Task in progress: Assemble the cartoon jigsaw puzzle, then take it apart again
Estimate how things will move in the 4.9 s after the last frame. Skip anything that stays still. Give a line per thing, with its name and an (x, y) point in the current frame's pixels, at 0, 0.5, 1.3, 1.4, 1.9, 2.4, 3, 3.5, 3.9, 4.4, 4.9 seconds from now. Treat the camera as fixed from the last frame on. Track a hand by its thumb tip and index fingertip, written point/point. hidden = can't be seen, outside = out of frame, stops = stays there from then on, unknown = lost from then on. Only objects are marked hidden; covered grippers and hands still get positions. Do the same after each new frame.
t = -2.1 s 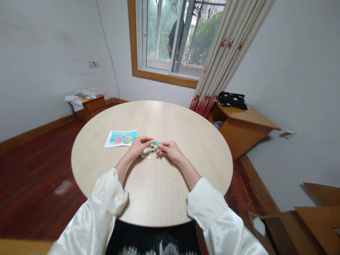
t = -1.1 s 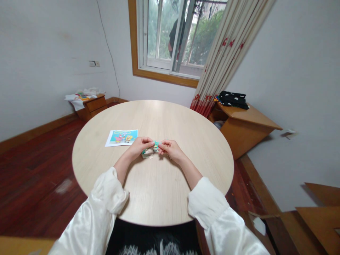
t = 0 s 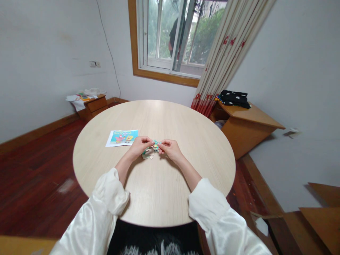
left hand: (157, 143)/(152, 145) (155, 140)/(151, 143) (150, 135)/(150, 137) (150, 135)/(150, 137) (153, 138)/(153, 139) (154, 140)/(152, 142) (150, 139)/(148, 142) (146, 137)/(143, 142) (152, 139)/(150, 141) stops
right hand: (155, 144)/(158, 147) (160, 139)/(162, 146) (150, 151)/(145, 146) (149, 151)/(145, 147) (155, 142)/(155, 143) (157, 142)/(156, 143) (160, 142)/(157, 145) (150, 152)/(149, 150) (157, 143)/(154, 146) (153, 143)/(154, 147) (155, 142)/(157, 149)

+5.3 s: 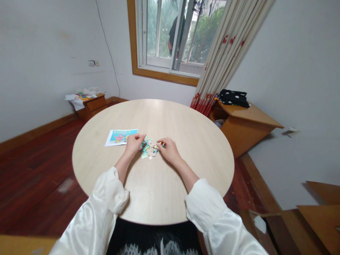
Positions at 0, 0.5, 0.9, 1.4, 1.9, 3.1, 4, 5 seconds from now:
left hand: (147, 134)/(143, 141) (149, 136)/(146, 139) (156, 143)/(154, 144) (153, 142)/(152, 144) (153, 141)/(152, 143) (156, 143)/(153, 145) (144, 133)/(138, 142) (151, 140)/(150, 140)
right hand: (156, 145)/(155, 145) (152, 151)/(150, 153) (156, 143)/(155, 142) (156, 144)/(155, 139) (157, 143)/(156, 141) (157, 143)/(158, 142) (146, 157)/(145, 157) (158, 141)/(155, 139)

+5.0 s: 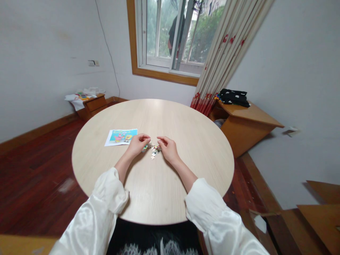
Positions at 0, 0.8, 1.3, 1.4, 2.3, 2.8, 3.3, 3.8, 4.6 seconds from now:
cartoon jigsaw puzzle pieces: (154, 148) (157, 147) (158, 146) (159, 146) (163, 142) (162, 145) stops
left hand: (151, 139)/(150, 140) (149, 138)/(148, 140) (153, 143)/(152, 139) (155, 148)/(154, 141) (163, 138)/(163, 137) (157, 136)/(159, 137) (163, 145)/(165, 142) (163, 141)/(164, 143) (160, 137)/(156, 143)
right hand: (157, 141)/(155, 139) (169, 139)/(164, 137) (162, 150)/(160, 145) (163, 148)/(160, 145) (164, 139)/(161, 136) (167, 150)/(166, 146) (164, 145)/(164, 144) (164, 142)/(164, 140) (167, 139)/(166, 137)

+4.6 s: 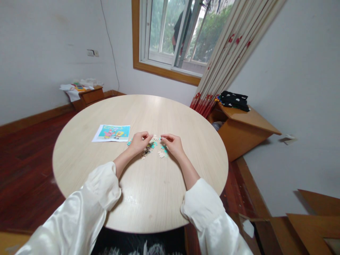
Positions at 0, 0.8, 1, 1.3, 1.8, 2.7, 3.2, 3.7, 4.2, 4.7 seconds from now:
left hand: (153, 136)/(148, 142) (151, 135)/(147, 141) (151, 135)/(147, 141) (153, 137)/(152, 141) (157, 142)/(157, 144) (150, 139)/(152, 141) (140, 135)/(144, 135) (145, 140)/(146, 139) (157, 144)/(157, 145) (158, 144)/(155, 147)
right hand: (160, 138)/(159, 137) (162, 148)/(162, 146) (162, 149)/(163, 147) (160, 144)/(160, 143) (157, 142)/(158, 140) (160, 146)/(159, 145) (156, 147)/(156, 146) (159, 152)/(157, 151) (157, 142)/(157, 144) (157, 141)/(157, 143)

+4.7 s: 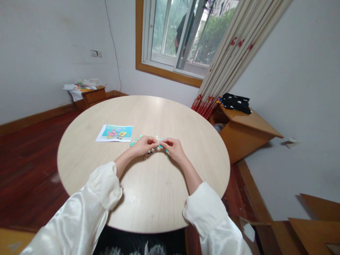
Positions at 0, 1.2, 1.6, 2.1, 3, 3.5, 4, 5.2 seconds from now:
left hand: (160, 145)/(157, 149) (147, 146)/(153, 142) (149, 145)/(152, 138) (149, 143)/(155, 142) (149, 141)/(155, 134) (156, 140)/(157, 134) (157, 140)/(155, 134) (153, 138)/(153, 138)

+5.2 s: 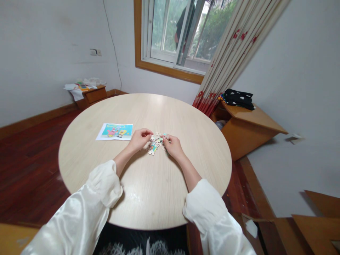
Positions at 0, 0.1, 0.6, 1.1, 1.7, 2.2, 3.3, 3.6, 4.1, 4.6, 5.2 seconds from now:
left hand: (153, 136)/(153, 136) (153, 139)/(153, 136) (160, 145)/(162, 141) (152, 137)/(154, 137) (149, 139)/(152, 129) (158, 140)/(156, 142) (159, 140)/(157, 144) (151, 133)/(146, 140) (152, 148)/(156, 137) (150, 136)/(154, 136) (149, 150)/(150, 141)
right hand: (162, 137)/(160, 141) (163, 137)/(159, 140) (164, 144)/(155, 139) (161, 142)/(157, 137) (158, 143)/(156, 142) (159, 137)/(158, 136) (158, 139)/(156, 136) (161, 137)/(159, 137) (158, 147)/(158, 136) (163, 137)/(159, 136) (155, 148)/(156, 139)

